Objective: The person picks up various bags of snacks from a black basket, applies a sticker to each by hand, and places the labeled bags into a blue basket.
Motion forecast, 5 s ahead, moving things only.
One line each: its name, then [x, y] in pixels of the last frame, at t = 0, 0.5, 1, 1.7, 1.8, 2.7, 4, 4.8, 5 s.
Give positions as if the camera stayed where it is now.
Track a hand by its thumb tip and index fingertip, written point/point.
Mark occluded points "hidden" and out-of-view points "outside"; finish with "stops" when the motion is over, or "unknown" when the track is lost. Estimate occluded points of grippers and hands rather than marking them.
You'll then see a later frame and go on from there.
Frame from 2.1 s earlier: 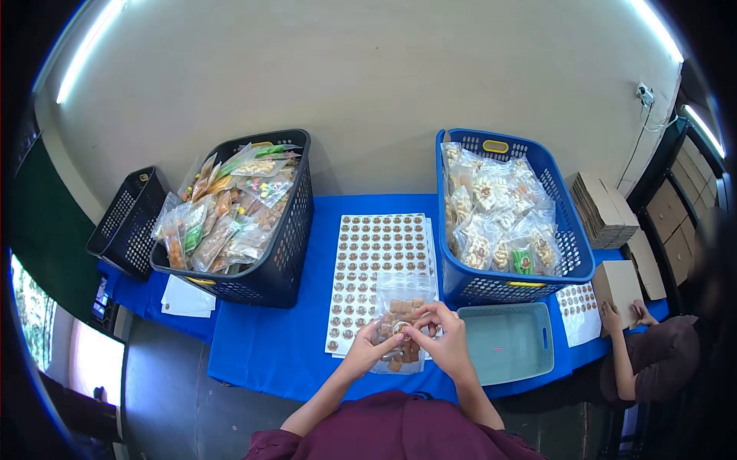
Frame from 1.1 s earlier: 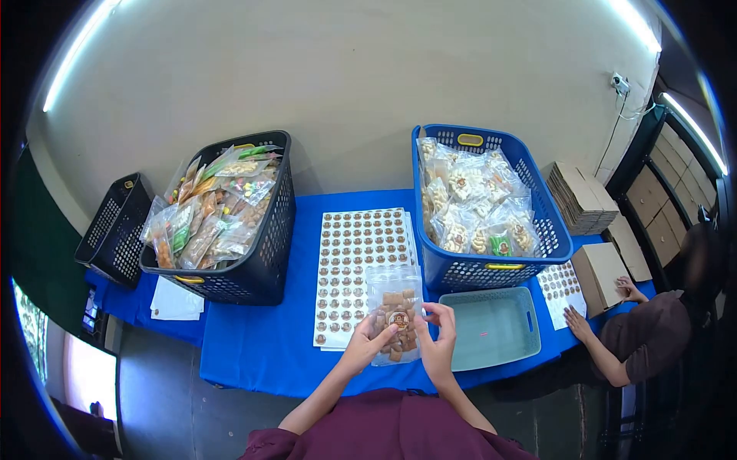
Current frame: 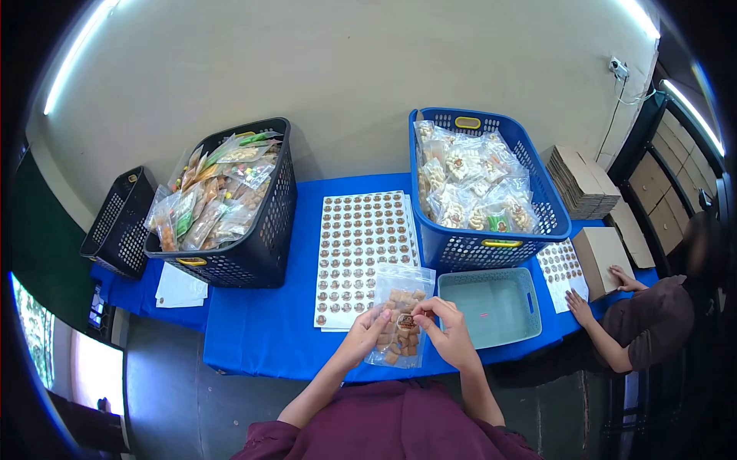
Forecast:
clear bag of brown square snacks: [401, 316] [397, 326] [394, 326] [397, 316] [391, 312] [399, 317] [395, 321] [386, 324] [385, 324]
round brown logo sticker: [407, 321] [401, 332] [395, 332] [399, 324] [391, 318] [405, 328] [398, 330] [388, 333] [388, 333]
left hand: [389, 311]/[398, 306] [395, 334]/[397, 316] [395, 344]/[396, 319] [381, 319]/[389, 310] [376, 313]/[388, 307] [391, 326]/[392, 310] [399, 346]/[395, 319] [389, 345]/[386, 319] [391, 349]/[385, 320]
right hand: [417, 319]/[419, 316] [410, 331]/[412, 320] [402, 331]/[409, 317] [418, 328]/[419, 327] [429, 325]/[428, 322] [411, 330]/[416, 328] [405, 333]/[410, 330] [394, 335]/[400, 333] [394, 334]/[400, 332]

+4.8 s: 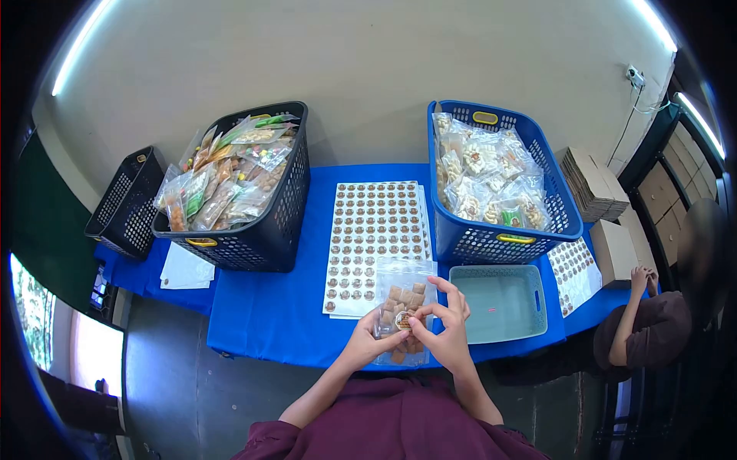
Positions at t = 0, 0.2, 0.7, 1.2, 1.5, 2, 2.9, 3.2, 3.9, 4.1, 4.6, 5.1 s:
clear bag of brown square snacks: [404, 312] [403, 312] [405, 312] [408, 312] [407, 306] [435, 309] [369, 286] [370, 302] [357, 300] [357, 297] [413, 281] [492, 272]
round brown logo sticker: [405, 321] [405, 321] [408, 322] [410, 321] [408, 315] [432, 319] [366, 297] [365, 309] [350, 306] [353, 302] [412, 289] [493, 280]
left hand: [406, 333]/[403, 308] [408, 338]/[402, 308] [408, 339]/[405, 307] [409, 332]/[406, 305] [408, 323]/[404, 295] [428, 331]/[431, 305] [359, 293]/[367, 282] [356, 307]/[367, 298] [346, 298]/[357, 296] [346, 301]/[357, 292] [409, 283]/[411, 277] [487, 279]/[486, 274]
right hand: [412, 323]/[418, 322] [412, 322]/[418, 321] [415, 324]/[420, 322] [416, 323]/[423, 321] [437, 302]/[464, 281] [437, 311]/[439, 300] [374, 292]/[374, 285] [367, 311]/[371, 303] [351, 314]/[363, 300] [352, 308]/[363, 296] [419, 289]/[419, 280] [501, 272]/[496, 267]

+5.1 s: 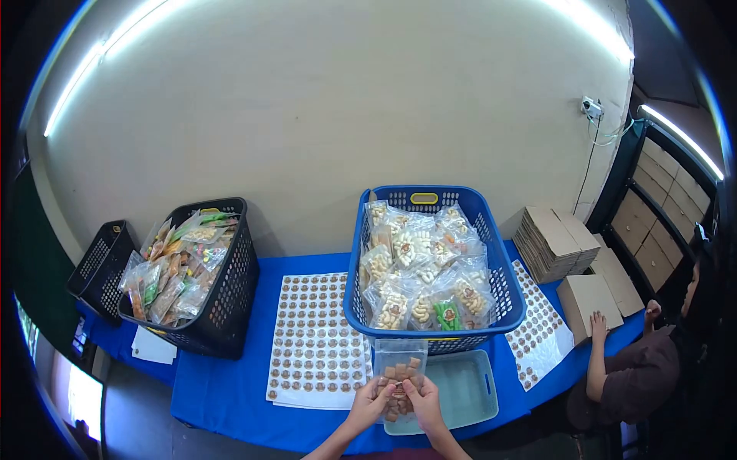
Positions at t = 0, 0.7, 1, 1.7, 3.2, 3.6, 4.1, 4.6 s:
clear bag of brown square snacks: [398, 379] [409, 369] [380, 383] [340, 368] [282, 276] [460, 304] stops
left hand: [391, 388]/[395, 381] [394, 369]/[392, 366] [391, 372]/[389, 370] [343, 337]/[349, 341] [262, 266]/[272, 261] [455, 327]/[459, 313] [321, 400]/[325, 397] [234, 398]/[236, 393]
right hand: [404, 382]/[402, 376] [424, 381]/[437, 359] [393, 384]/[396, 381] [394, 389]/[389, 369] [525, 360]/[523, 365] [510, 351]/[509, 355] [447, 361]/[446, 363] [342, 369]/[342, 372]

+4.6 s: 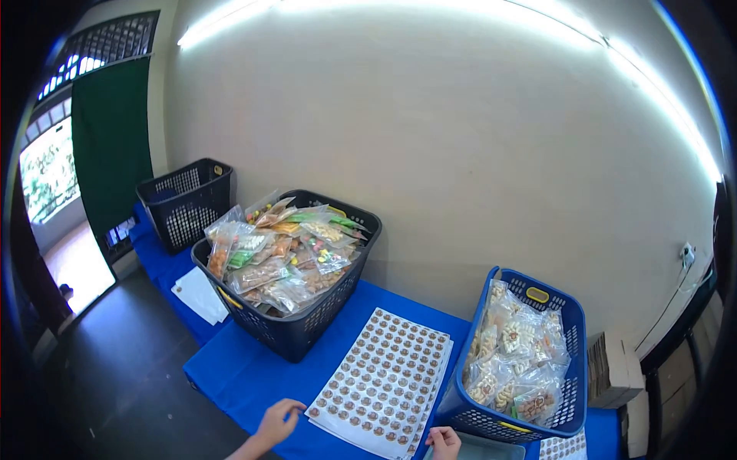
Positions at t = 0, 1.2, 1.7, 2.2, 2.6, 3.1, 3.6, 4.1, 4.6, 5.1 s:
clear bag of orange round snacks: [221, 247] [242, 218] [364, 420] [323, 410] [258, 367] [237, 360] [258, 364] [265, 365] [256, 354] [289, 353]
round brown logo sticker: [313, 413] [313, 413] [313, 413] [313, 413] [313, 413] [313, 413] [313, 413] [313, 413] [314, 413] [344, 418]
left hand: [296, 412]/[302, 408] [243, 237]/[239, 222] [333, 432]/[343, 409] [298, 409]/[306, 396] [259, 386]/[265, 375] [242, 377]/[244, 364] [260, 384]/[264, 371] [266, 384]/[271, 370] [260, 373]/[264, 361] [282, 367]/[289, 358]
right hand: [434, 429]/[432, 431] [367, 456]/[371, 456] [345, 431]/[355, 421] [315, 429]/[315, 420] [296, 401]/[301, 397] [303, 411]/[320, 403] [316, 416]/[319, 405] [315, 414]/[316, 407] [310, 413]/[314, 413] [349, 407]/[351, 404]

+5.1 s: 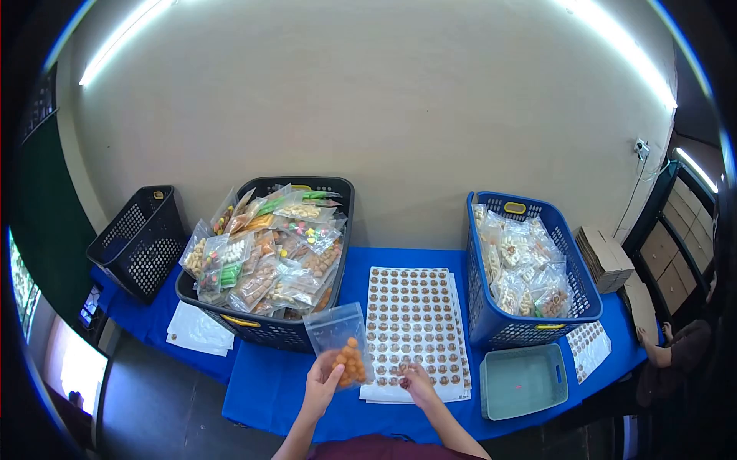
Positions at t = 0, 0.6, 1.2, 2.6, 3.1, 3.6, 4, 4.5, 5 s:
clear bag of orange round snacks: [341, 347] [392, 339] [407, 333] [426, 376] [457, 376] [522, 372] [563, 386] [532, 388] [482, 406]
round brown logo sticker: [404, 383] [395, 363] [407, 338] hidden hidden hidden [585, 384] [558, 391] [505, 418]
left hand: [342, 365]/[342, 353] [385, 352]/[390, 342] [401, 348]/[402, 340] [417, 389]/[418, 384] [445, 386]/[444, 386] [516, 378]/[512, 377] [560, 394]/[557, 389] [532, 395]/[529, 388] [477, 414]/[479, 402]
right hand: [404, 371]/[403, 368] [402, 357]/[405, 353] [408, 341]/[419, 338] [427, 389]/[428, 375] [464, 387]/[462, 378] [528, 380]/[526, 373] [569, 388]/[566, 384] [542, 390]/[539, 387] [490, 406]/[488, 405]

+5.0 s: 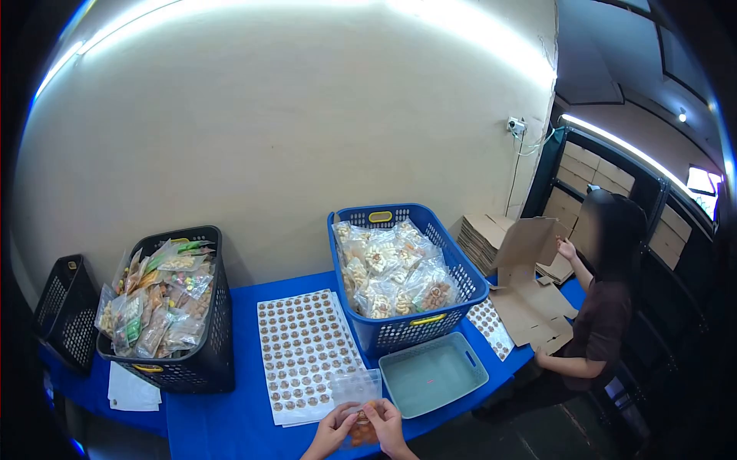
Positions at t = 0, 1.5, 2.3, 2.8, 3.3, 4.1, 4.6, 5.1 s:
clear bag of orange round snacks: [358, 408] [356, 374] [356, 351] [406, 361] [435, 373] [418, 387] [396, 399] [376, 368]
round brown logo sticker: [360, 416] [355, 381] [359, 361] [410, 372] [435, 381] hidden hidden hidden
left hand: [355, 416]/[357, 405] [355, 386]/[354, 376] [357, 367]/[355, 354] [404, 374]/[403, 364] [427, 380]/[426, 372] [410, 377]/[410, 379] [388, 385]/[384, 391] [353, 338]/[362, 353]
right hand: [365, 407]/[366, 406] [361, 377]/[361, 372] [366, 355]/[363, 351] [418, 364]/[411, 360] [442, 384]/[438, 372] [443, 379]/[438, 364] [407, 400]/[408, 398] [454, 390]/[454, 387]

